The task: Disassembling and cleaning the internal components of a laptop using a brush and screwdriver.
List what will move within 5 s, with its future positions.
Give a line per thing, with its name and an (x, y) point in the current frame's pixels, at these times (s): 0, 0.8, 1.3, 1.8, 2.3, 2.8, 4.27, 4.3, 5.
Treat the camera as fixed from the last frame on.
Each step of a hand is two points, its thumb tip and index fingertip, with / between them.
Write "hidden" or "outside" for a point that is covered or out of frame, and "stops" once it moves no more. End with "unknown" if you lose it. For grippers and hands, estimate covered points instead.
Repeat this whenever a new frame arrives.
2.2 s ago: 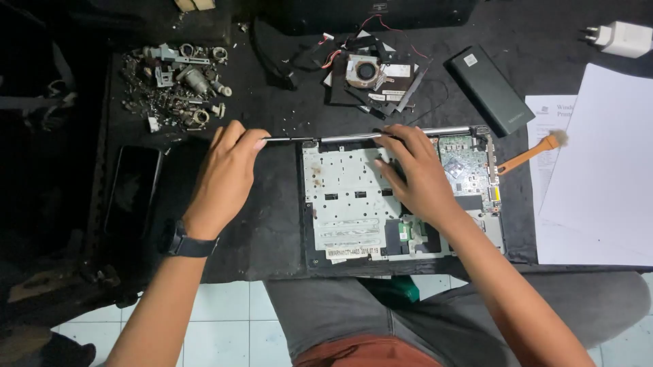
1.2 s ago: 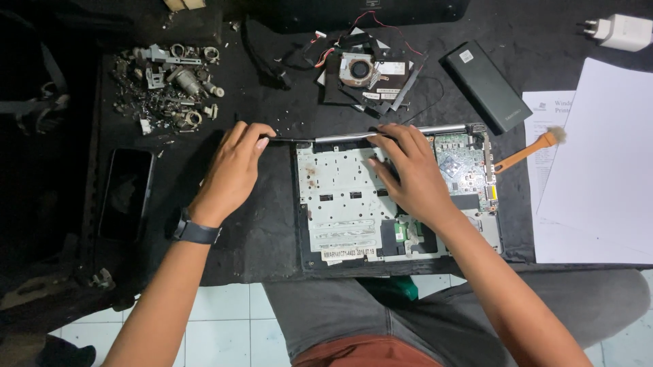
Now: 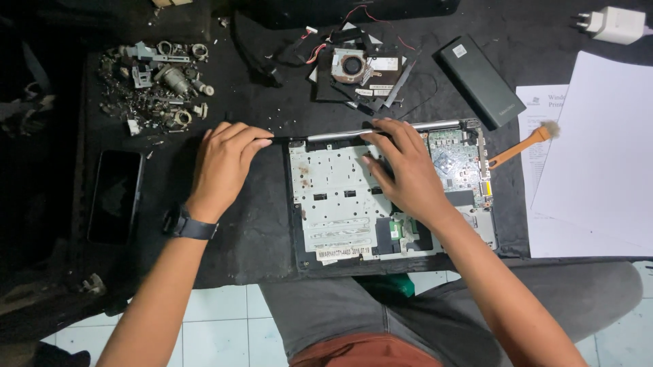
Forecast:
black tweezers: (272, 140) (277, 140) (278, 139) (278, 139) (267, 131) (331, 195) (365, 190) stops
left hand: (267, 140)/(273, 139) (272, 140)/(274, 140) (272, 139)/(278, 139) (276, 140)/(278, 138) (263, 130)/(266, 130) (322, 202)/(327, 197) (332, 122)/(332, 119) (333, 121)/(333, 118) (334, 128)/(329, 128)
right hand: (364, 158)/(361, 136) (365, 157)/(362, 136) (417, 126)/(412, 118) (409, 128)/(405, 122) (406, 128)/(403, 125) (398, 139)/(394, 131) (371, 127)/(375, 119) (371, 126)/(375, 118) (425, 120)/(428, 118)

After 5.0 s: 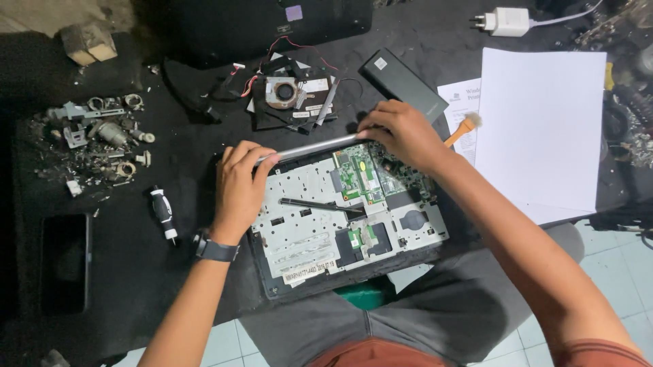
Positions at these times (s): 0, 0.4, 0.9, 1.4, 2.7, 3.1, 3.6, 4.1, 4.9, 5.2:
long silver hinge cover: (317, 146) (317, 146) (328, 141) (321, 117) (327, 141) (330, 143) (328, 144) (328, 144) (329, 144) (326, 139)
left hand: (276, 154)/(273, 154) (272, 155)/(275, 155) (274, 145)/(276, 147) (267, 95)/(264, 91) (304, 143)/(292, 142) (291, 148)/(276, 134) (297, 149)/(301, 145) (302, 151)/(304, 148) (307, 151)/(305, 150) (304, 148)/(302, 144)
right hand: (361, 132)/(363, 129) (359, 133)/(360, 130) (386, 129)/(385, 127) (382, 129)/(381, 125) (400, 124)/(404, 122) (398, 124)/(401, 123) (396, 127)/(394, 125) (392, 127)/(393, 126) (387, 128)/(388, 127) (383, 130)/(385, 126)

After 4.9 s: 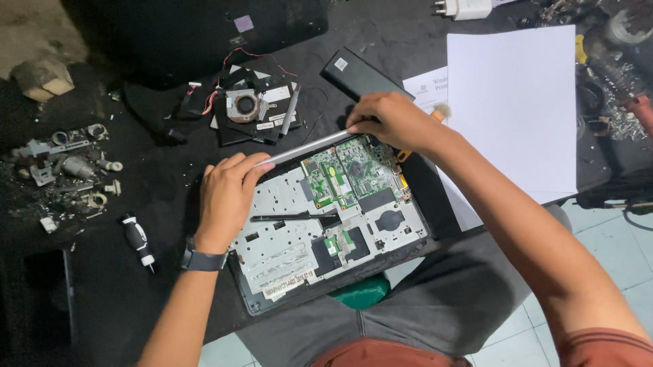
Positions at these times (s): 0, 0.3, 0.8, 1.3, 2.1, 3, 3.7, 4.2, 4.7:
long silver hinge cover: (293, 153) (288, 149) (292, 155) (284, 154) (279, 155) (281, 159) (277, 157) stops
left hand: (269, 164)/(269, 163) (264, 162)/(263, 157) (282, 169)/(272, 166) (333, 140)/(321, 140) (341, 131)/(333, 135) (341, 134)/(331, 137) (345, 130)/(331, 135) (340, 129)/(329, 136) (339, 129)/(328, 136)

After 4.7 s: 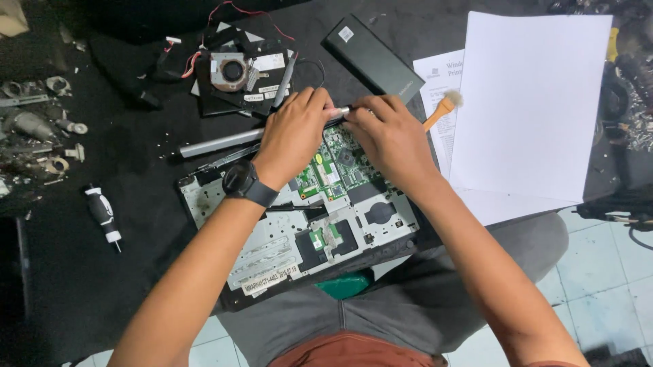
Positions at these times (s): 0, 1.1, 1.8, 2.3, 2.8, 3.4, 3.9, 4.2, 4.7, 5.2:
long silver hinge cover: (263, 133) (253, 112) (255, 108) (267, 71) (267, 86) (263, 116) (251, 123) (258, 147) (265, 139) (275, 122)
left hand: (337, 110)/(324, 117) (299, 120)/(309, 96) (328, 264)/(330, 224) (332, 287)/(334, 233) (322, 288)/(332, 240) (322, 287)/(331, 240) (322, 286)/(331, 241) (322, 287)/(331, 241) (323, 289)/(332, 243) (270, 285)/(271, 256)
right hand: (350, 124)/(351, 120) (321, 120)/(327, 111) (315, 118)/(315, 108) (320, 103)/(322, 95) (323, 113)/(317, 101) (317, 127)/(317, 114) (309, 101)/(306, 104) (325, 88)/(324, 87) (331, 121)/(327, 111) (371, 181)/(370, 165)

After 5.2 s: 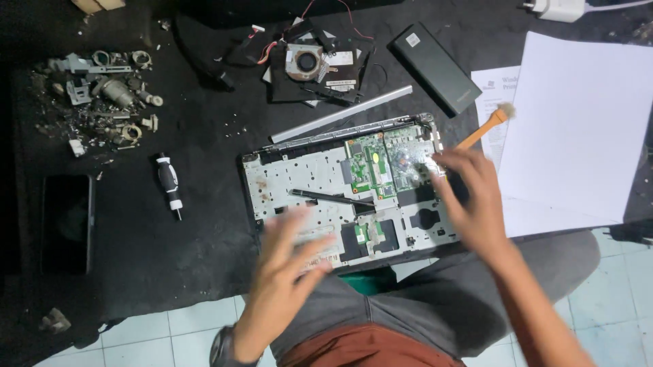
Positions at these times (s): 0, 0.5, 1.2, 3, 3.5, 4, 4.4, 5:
orange-handled brush: (484, 128) (484, 128) (484, 128) (262, 148) (327, 160) (249, 302) (270, 307) (334, 300)
left hand: (327, 264)/(334, 236) (308, 247)/(295, 214) (393, 322)/(392, 280) unknown
right hand: (435, 176)/(435, 161) (426, 219)/(428, 196) (474, 215)/(476, 196) (263, 155)/(269, 153) (326, 164)/(322, 163) (252, 302)/(256, 311) (284, 302)/(287, 309) (338, 317)/(345, 302)

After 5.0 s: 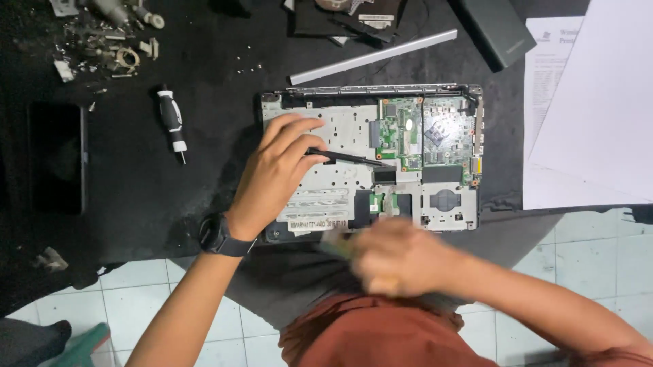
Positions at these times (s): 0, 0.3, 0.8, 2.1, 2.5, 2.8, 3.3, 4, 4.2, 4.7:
black tweezers: (347, 157) (325, 152) (330, 149) (330, 149) (332, 149) (331, 147) stops
orange-handled brush: (359, 262) (415, 252) (467, 201) (489, 241) (500, 154) (451, 144) (422, 119) (453, 171) (468, 176) (530, 158)
left hand: (324, 155)/(323, 149) (311, 154)/(310, 149) (314, 150)/(314, 150) (315, 158)/(315, 154) (316, 159)/(316, 153) (317, 150)/(319, 145) (308, 151)/(315, 154) (307, 157)/(311, 154) stops
right hand: (361, 279)/(366, 264) (395, 290)/(389, 274) (463, 207)/(469, 203) (479, 249)/(476, 260) (494, 154)/(491, 169) (453, 162)/(447, 166) (420, 140)/(422, 145) (466, 164)/(456, 170) (479, 176)/(470, 176) (525, 147)/(528, 165)

